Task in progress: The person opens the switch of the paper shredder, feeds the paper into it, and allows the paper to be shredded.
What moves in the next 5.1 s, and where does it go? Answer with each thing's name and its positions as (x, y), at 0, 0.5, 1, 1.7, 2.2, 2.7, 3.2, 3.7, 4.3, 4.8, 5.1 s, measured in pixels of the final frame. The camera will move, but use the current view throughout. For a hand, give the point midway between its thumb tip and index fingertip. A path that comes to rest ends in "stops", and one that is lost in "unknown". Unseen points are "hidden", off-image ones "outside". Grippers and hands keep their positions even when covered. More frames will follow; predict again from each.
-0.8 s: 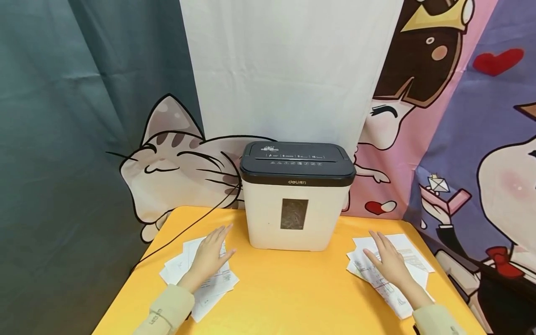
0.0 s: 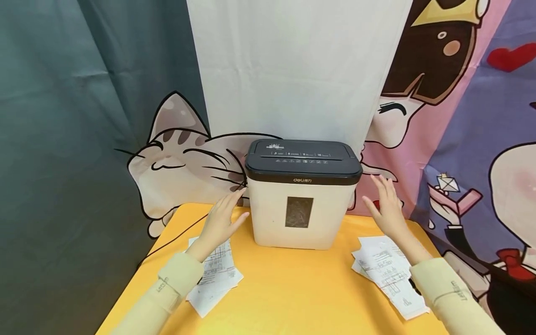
left hand: (246, 202) (262, 165) (269, 153) (279, 138) (279, 141) (277, 146) (277, 151) stops
right hand: (368, 187) (349, 161) (342, 151) (338, 153) (342, 156) stops

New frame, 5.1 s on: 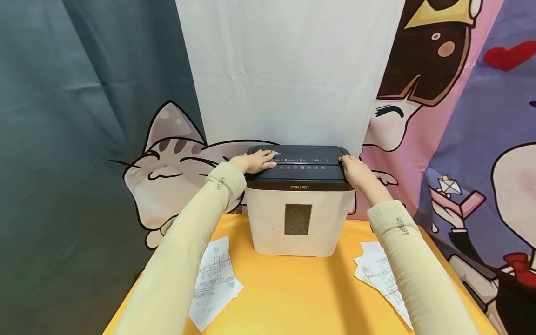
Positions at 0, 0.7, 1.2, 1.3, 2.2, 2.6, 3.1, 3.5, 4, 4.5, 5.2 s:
right hand: (342, 160) (348, 162) (341, 164) (338, 166) (289, 231) (268, 248) (239, 274) (229, 293) stops

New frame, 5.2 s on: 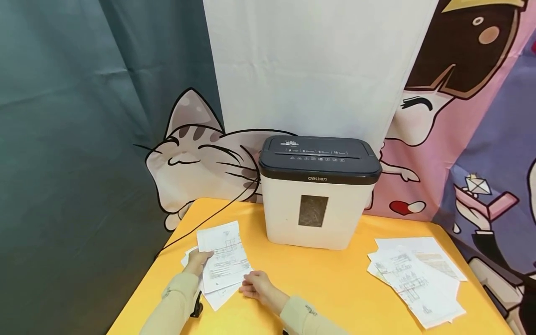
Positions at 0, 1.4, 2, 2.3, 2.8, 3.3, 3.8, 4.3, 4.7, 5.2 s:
white paper sheet with printed diagram and text: (224, 256) (249, 258) (262, 264) (269, 264) (277, 260) (283, 254) (285, 251) (290, 235) (298, 219) (309, 195)
left hand: (209, 253) (213, 252) (233, 250) (243, 249) (253, 244) (260, 242) (261, 241) (264, 227) (266, 211) (273, 183)
right hand: (245, 278) (280, 264) (299, 258) (305, 256) (312, 247) (322, 243) (327, 249) (334, 236) (343, 222) (361, 195)

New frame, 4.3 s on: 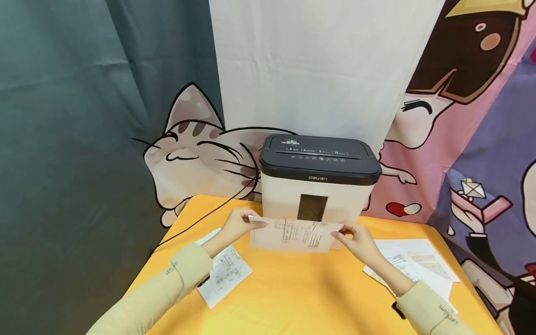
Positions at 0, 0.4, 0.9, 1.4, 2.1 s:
white paper sheet with printed diagram and text: (293, 234) (301, 219) (312, 193) (319, 167) (321, 132)
left hand: (264, 226) (266, 209) (275, 182) (277, 156) (281, 121)
right hand: (334, 236) (343, 222) (363, 196) (372, 166) (375, 130)

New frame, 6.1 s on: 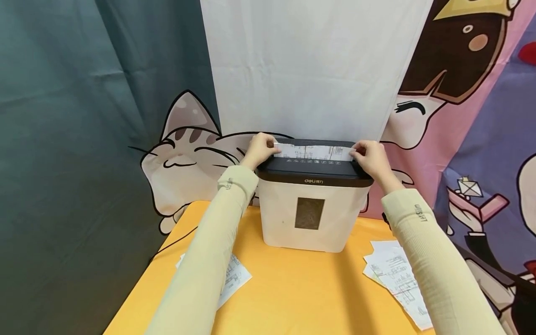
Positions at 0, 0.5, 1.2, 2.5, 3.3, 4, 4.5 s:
white paper sheet with printed diagram: (234, 277) (234, 277) (234, 277) (234, 277) (234, 277) (234, 277) (208, 273)
left hand: (279, 148) (277, 149) (250, 156) (220, 220) (215, 242) (207, 245) (198, 250)
right hand: (352, 151) (349, 151) (342, 148) (281, 222) (255, 258) (246, 276) (245, 280)

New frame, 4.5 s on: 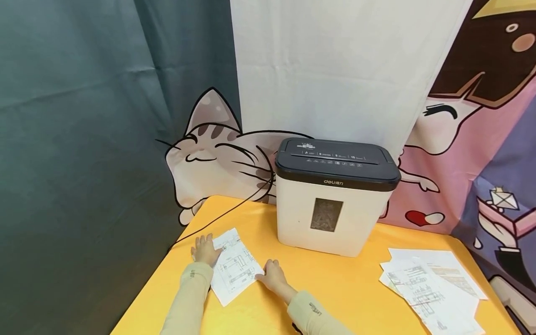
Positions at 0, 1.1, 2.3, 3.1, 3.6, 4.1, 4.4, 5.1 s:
white paper sheet with printed diagram: (233, 266) (236, 269) (248, 262) (267, 260) (279, 261) (290, 255) (296, 257) (310, 247)
left hand: (214, 244) (211, 249) (215, 252) (228, 255) (237, 257) (250, 254) (256, 254) (263, 246)
right hand: (259, 276) (263, 277) (266, 272) (289, 263) (302, 259) (318, 255) (327, 257) (343, 251)

